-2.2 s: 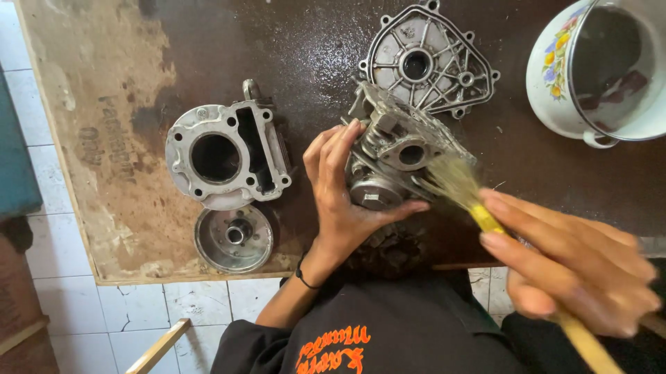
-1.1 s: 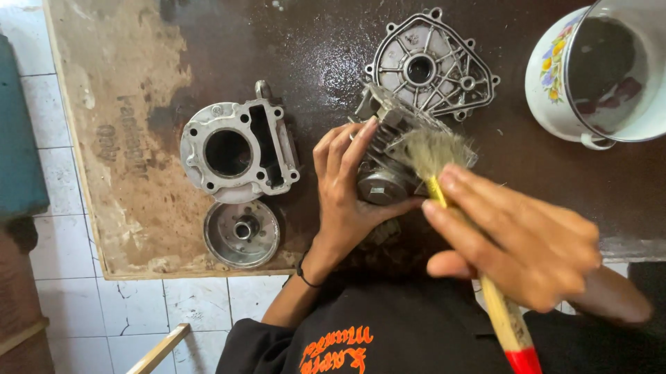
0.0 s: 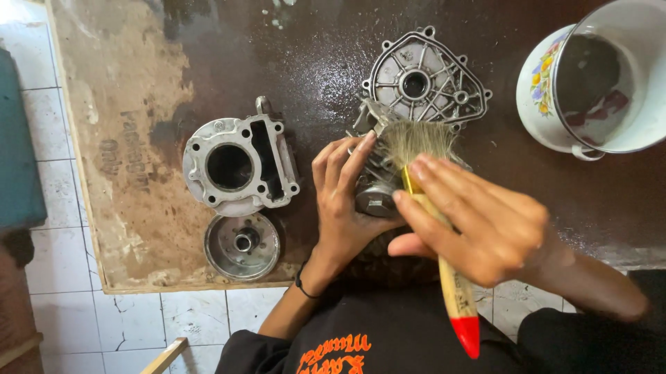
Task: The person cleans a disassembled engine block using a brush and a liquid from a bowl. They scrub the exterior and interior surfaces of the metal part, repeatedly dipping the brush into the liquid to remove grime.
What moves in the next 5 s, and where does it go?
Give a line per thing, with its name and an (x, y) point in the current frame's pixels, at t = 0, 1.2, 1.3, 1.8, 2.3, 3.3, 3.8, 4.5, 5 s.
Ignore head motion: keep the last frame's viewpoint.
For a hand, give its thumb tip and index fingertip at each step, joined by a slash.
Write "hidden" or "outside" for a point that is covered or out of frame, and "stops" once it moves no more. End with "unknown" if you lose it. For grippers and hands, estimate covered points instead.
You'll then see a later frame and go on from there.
wooden paintbrush with red tip: (432, 218) (476, 190) (456, 196) (422, 253) (458, 231) (509, 227) (513, 221) (435, 244) (433, 244)
left hand: (408, 204)/(370, 136) (421, 207)/(371, 133) (421, 212)/(360, 133) (412, 204)/(340, 141) (416, 207)/(344, 143) (423, 211)/(349, 138) (420, 210)/(346, 137) (410, 211)/(343, 134) (408, 210)/(345, 136)
right hand: (394, 244)/(404, 184) (443, 191)/(432, 169) (431, 208)/(428, 171) (400, 277)/(404, 229) (430, 199)/(420, 198) (471, 196)/(463, 194) (480, 198)/(468, 197) (429, 265)/(424, 214) (419, 273)/(416, 219)

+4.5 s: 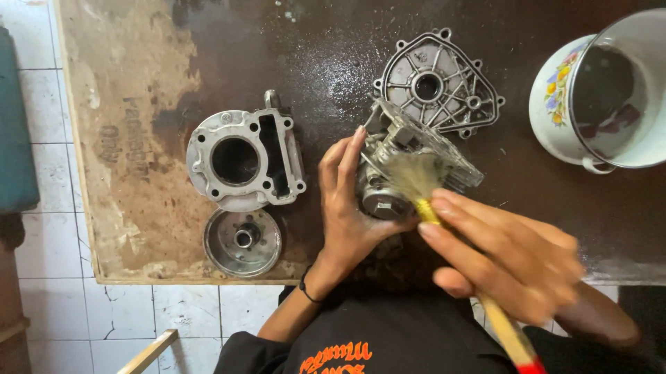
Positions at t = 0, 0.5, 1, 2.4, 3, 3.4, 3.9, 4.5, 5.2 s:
wooden paintbrush with red tip: (453, 255) (450, 254) (469, 264) (540, 187) (554, 167) (586, 200) (486, 194) (550, 221) (504, 236)
finned metal cylinder head: (414, 158) (416, 159) (417, 159) (430, 140) (434, 132) (432, 131) (424, 139) (427, 186) (433, 185)
left hand: (421, 215)/(357, 133) (418, 213)/(359, 134) (418, 214)/(354, 132) (439, 173)/(385, 102) (448, 154)/(369, 92) (429, 180)/(373, 109) (415, 179)/(365, 108) (456, 196)/(387, 128) (421, 240)/(421, 165)
right hand: (446, 276)/(443, 222) (435, 284)/(433, 226) (451, 291)/(450, 242) (567, 193)/(556, 195) (598, 180)/(563, 160) (626, 183)/(581, 171) (479, 185)/(467, 177) (522, 212)/(503, 205) (496, 234)/(490, 218)

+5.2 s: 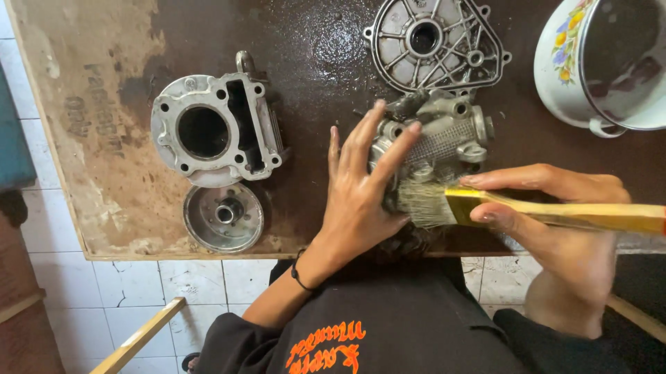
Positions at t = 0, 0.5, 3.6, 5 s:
wooden paintbrush with red tip: (510, 208) (606, 190) (615, 135) (475, 275)
finned metal cylinder head: (432, 151) (409, 155) stops
left hand: (419, 212)/(416, 127) (374, 183)/(387, 114) (419, 211)/(400, 132) (396, 197)/(405, 137)
right hand: (500, 206)/(495, 187) (620, 157)/(585, 152) (606, 237)/(587, 202) (448, 286)/(437, 248)

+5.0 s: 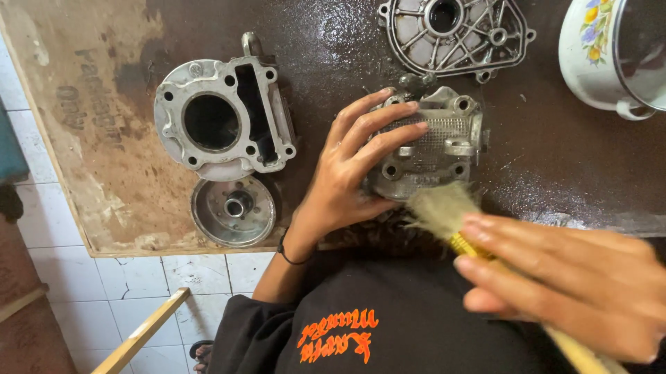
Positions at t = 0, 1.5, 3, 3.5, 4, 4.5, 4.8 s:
wooden paintbrush with red tip: (497, 272) (510, 242) (511, 181) (416, 210) (352, 98) (300, 14) (295, 7)
finned metal cylinder head: (427, 145) (415, 141) (419, 145) (403, 119) (411, 172) (417, 150) (416, 153)
left hand: (408, 190)/(421, 127) (381, 193)/(380, 187) (404, 185)/(384, 135) (394, 175)/(348, 126) (389, 186)/(335, 124) (407, 187)/(313, 107) (410, 192)/(295, 117)
right hand: (468, 284)/(457, 245) (516, 258)/(496, 233) (485, 160)/(487, 161) (364, 187)/(427, 183) (336, 124)/(362, 108) (281, 35)/(318, 16) (303, 34)/(330, 28)

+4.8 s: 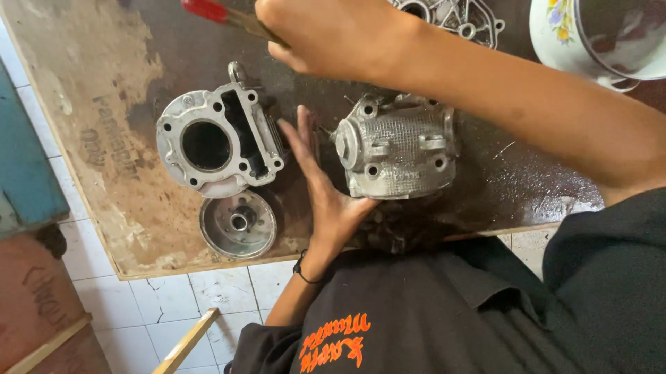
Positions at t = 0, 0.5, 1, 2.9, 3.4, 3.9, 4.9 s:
wooden paintbrush with red tip: (265, 31) (234, 148) (234, 218) (323, 25) (416, 49) (429, 50) (459, 54)
finned metal cylinder head: (398, 148) (402, 171) (407, 112) (401, 144) stops
left hand: (399, 186)/(279, 128) (387, 204)/(326, 150) (374, 202)/(332, 158) (383, 198)/(313, 123) (401, 192)/(335, 112) (402, 221)/(344, 112) (381, 161)/(351, 101)
right hand: (276, 53)/(301, 44) (266, 162)/(273, 145) (274, 208)/(280, 186) (296, 82)/(327, 60) (401, 16)/(416, 23) unknown

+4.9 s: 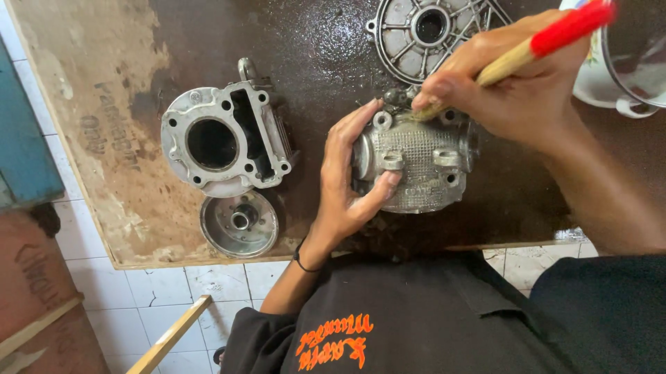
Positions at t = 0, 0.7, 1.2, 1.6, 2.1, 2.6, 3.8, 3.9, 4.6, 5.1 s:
wooden paintbrush with red tip: (489, 75) (501, 68) (522, 52) (489, 35) (487, 81) (426, 68) (466, 65) (485, 86) (418, 203) (515, 188)
finned metal cylinder head: (416, 158) (416, 159) (417, 158) (417, 155) (417, 161) (418, 162) (416, 159) (418, 159) (401, 141) (420, 158)
left hand: (394, 173)/(369, 111) (395, 174)/(371, 115) (427, 220)/(358, 122) (420, 192)/(358, 114) (417, 189)/(365, 115) (420, 191)/(364, 116) (419, 191)/(363, 121) (421, 193)/(368, 127) (421, 191)/(350, 124) (422, 193)/(376, 121)
right hand: (430, 79)/(440, 90) (473, 92)/(474, 56) (480, 80)/(477, 55) (453, 77)/(445, 51) (444, 107)/(426, 80) (399, 109)/(394, 81) (418, 98)/(419, 75) (430, 107)/(425, 85) (386, 195)/(400, 161) (453, 216)/(459, 178)

